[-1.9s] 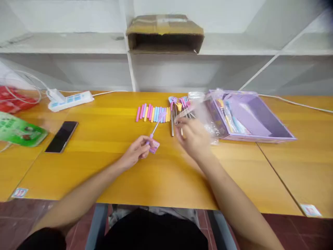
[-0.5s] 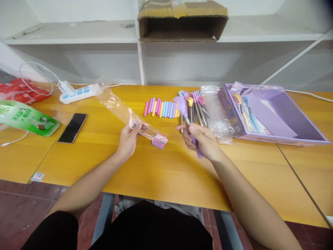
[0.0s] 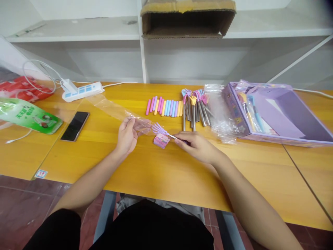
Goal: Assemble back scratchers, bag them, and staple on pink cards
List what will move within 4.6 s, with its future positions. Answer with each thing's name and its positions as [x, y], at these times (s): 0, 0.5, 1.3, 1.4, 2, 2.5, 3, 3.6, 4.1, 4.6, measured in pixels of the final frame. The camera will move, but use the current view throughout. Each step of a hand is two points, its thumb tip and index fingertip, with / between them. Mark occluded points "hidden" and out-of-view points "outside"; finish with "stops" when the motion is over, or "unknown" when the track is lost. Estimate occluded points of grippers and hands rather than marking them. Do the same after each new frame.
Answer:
purple back scratcher: [174, 138] [171, 140] [152, 126] [151, 127] [148, 128] [146, 126] [145, 124] [142, 124] [146, 128] [147, 127]
clear plastic sleeve bag: [124, 115] [130, 117] [127, 114] [127, 115] [136, 119] [138, 120] [141, 122] [139, 121] [144, 126] [144, 121]
left hand: [137, 115]/[136, 121] [147, 123]/[143, 124] [140, 116]/[140, 118] [147, 122]/[146, 124] [146, 121]/[145, 124] [147, 122]/[144, 123] [155, 130]/[153, 129] [155, 130]/[152, 128] [155, 129]/[156, 131] [160, 136]/[159, 134]
right hand: [174, 141]/[177, 148] [171, 142]/[179, 151] [174, 141]/[169, 143] [172, 142]/[168, 145] [170, 143]/[170, 147] [170, 144]/[170, 145] [165, 143]/[168, 146] [167, 143]/[169, 141] [167, 148]/[166, 148] [165, 151]/[165, 148]

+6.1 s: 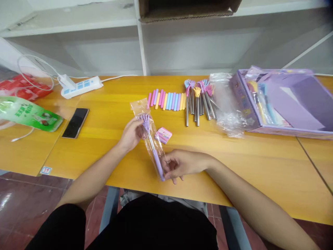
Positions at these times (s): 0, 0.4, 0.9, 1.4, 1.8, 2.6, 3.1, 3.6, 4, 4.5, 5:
purple back scratcher: [153, 148] [157, 176] [164, 190] stops
clear plastic sleeve bag: [150, 140] [159, 169] [164, 184] [163, 183] [162, 182] [162, 184] [162, 183] [162, 183] stops
pink header card: [164, 134] [164, 134] [165, 132] [178, 127] [167, 133] [166, 140] [167, 142] [167, 146] [168, 148] stops
left hand: [146, 120]/[148, 117] [163, 140]/[164, 143] [168, 146]/[163, 155] [163, 139]/[161, 151] [159, 136]/[168, 143] [167, 150]/[169, 137] [166, 146]/[164, 133] [163, 151]/[169, 143] [162, 149]/[166, 144] [162, 154]/[167, 149] [168, 148]/[166, 145]
right hand: [165, 183]/[169, 176] [172, 132]/[173, 132] [167, 134]/[169, 131] [182, 129]/[183, 131] [173, 136]/[172, 136] [170, 144]/[168, 140] [175, 135]/[171, 141] [179, 131]/[173, 139] [178, 132]/[173, 139] [179, 132]/[177, 133] [169, 157]/[167, 154]

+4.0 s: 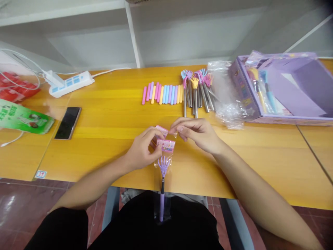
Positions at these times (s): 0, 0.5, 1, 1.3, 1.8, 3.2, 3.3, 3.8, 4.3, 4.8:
purple back scratcher: [163, 187] [163, 188] [164, 188] [165, 188] [166, 188] [273, 89] stops
clear plastic sleeve bag: [163, 181] [163, 182] [164, 182] [165, 182] [166, 183] [273, 85] stops
pink header card: [166, 146] [167, 146] [167, 145] [166, 143] [173, 147] [275, 54] stops
pink handle grip: [144, 95] [144, 95] [144, 95] [144, 95] [144, 95] [144, 95] [144, 95] [144, 95] [141, 95] [159, 129]
telescopic metal rod with pink claw: [185, 99] [185, 99] [185, 99] [185, 99] [185, 99] [185, 99] [185, 99] [185, 99] [186, 95] [235, 134]
left hand: [160, 146]/[164, 141] [160, 151]/[165, 146] [166, 145]/[163, 142] [167, 149]/[164, 141] [172, 174]/[174, 153] [159, 134]/[160, 135] [159, 134]/[159, 135] [148, 118]/[150, 113] [141, 101]/[140, 99] [155, 134]/[159, 130]
right hand: [176, 128]/[171, 135] [176, 128]/[175, 129] [167, 154]/[165, 151] [167, 150]/[168, 153] [176, 165]/[178, 160] [283, 83]/[280, 80] [284, 82]/[279, 75] [187, 102]/[192, 108] [183, 107]/[188, 110] [196, 123]/[193, 124]

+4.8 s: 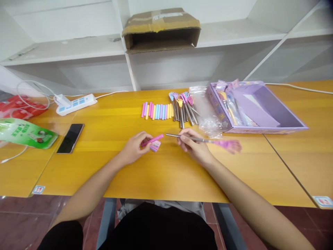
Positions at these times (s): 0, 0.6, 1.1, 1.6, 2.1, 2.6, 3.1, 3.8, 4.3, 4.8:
pink handle grip: [153, 140] [154, 146] [156, 151] [147, 142] [142, 140] [139, 143] [141, 146] [145, 149] [146, 151] [146, 144]
telescopic metal rod with pink claw: [204, 141] [199, 145] [196, 146] [183, 132] [174, 134] [168, 141] [167, 145] [166, 148] [165, 150] [165, 144]
left hand: [150, 144]/[153, 142] [151, 148]/[157, 147] [158, 157]/[159, 150] [150, 142]/[151, 142] [147, 142]/[145, 140] [143, 140]/[142, 140] [142, 141]/[145, 142] [145, 146]/[149, 145] [147, 149]/[150, 147] [148, 146]/[147, 141]
right hand: [181, 135]/[180, 135] [181, 139]/[181, 144] [178, 140]/[176, 147] [200, 128]/[192, 121] [187, 135]/[184, 131] [181, 142]/[179, 144] [176, 147]/[173, 148] [173, 150]/[169, 151] [172, 152]/[168, 152] [171, 146]/[168, 147]

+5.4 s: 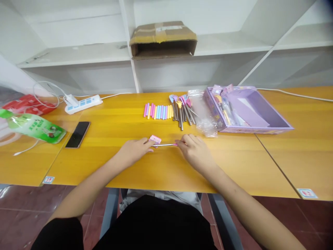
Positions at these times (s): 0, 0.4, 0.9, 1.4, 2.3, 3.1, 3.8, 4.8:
pink handle grip: [146, 145] [125, 147] [110, 153] [109, 153] [145, 159] [122, 154] [113, 152] [138, 162]
telescopic metal rod with pink claw: [168, 145] [176, 148] [190, 155] [191, 155] [167, 158] [177, 153] [189, 155] [180, 158]
left hand: [149, 150]/[153, 143] [136, 153]/[133, 151] [123, 156]/[118, 155] [115, 151]/[112, 155] [148, 157]/[146, 160] [127, 155]/[125, 158] [118, 153]/[116, 156] [143, 160]/[139, 164]
right hand: [179, 145]/[178, 144] [216, 151]/[211, 147] [249, 158]/[248, 153] [255, 160]/[254, 161] [179, 161]/[181, 163] [218, 158]/[220, 160] [249, 160]/[247, 161] [211, 161]/[213, 164]

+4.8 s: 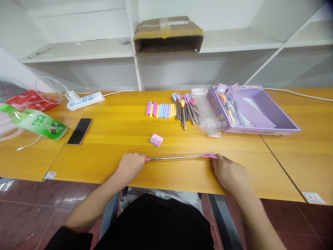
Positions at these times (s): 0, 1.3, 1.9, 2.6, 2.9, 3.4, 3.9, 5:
pink handle grip: [139, 160] [148, 162] [122, 151] [116, 151] [116, 151] [120, 155] [147, 161] [146, 131]
telescopic metal rod with pink claw: [182, 158] [170, 160] [180, 153] [191, 155] [193, 156] [188, 157] [170, 159] [156, 117]
left hand: [144, 159]/[140, 162] [152, 161]/[148, 164] [132, 151]/[126, 156] [124, 148]/[119, 154] [125, 148]/[120, 154] [129, 153]/[125, 158] [152, 160]/[148, 163] [151, 130]/[151, 133]
right hand: [214, 161]/[216, 164] [181, 161]/[184, 164] [225, 159]/[227, 161] [254, 161]/[252, 164] [254, 162]/[250, 163] [242, 162]/[240, 164] [191, 160]/[190, 164] [209, 118]/[216, 116]

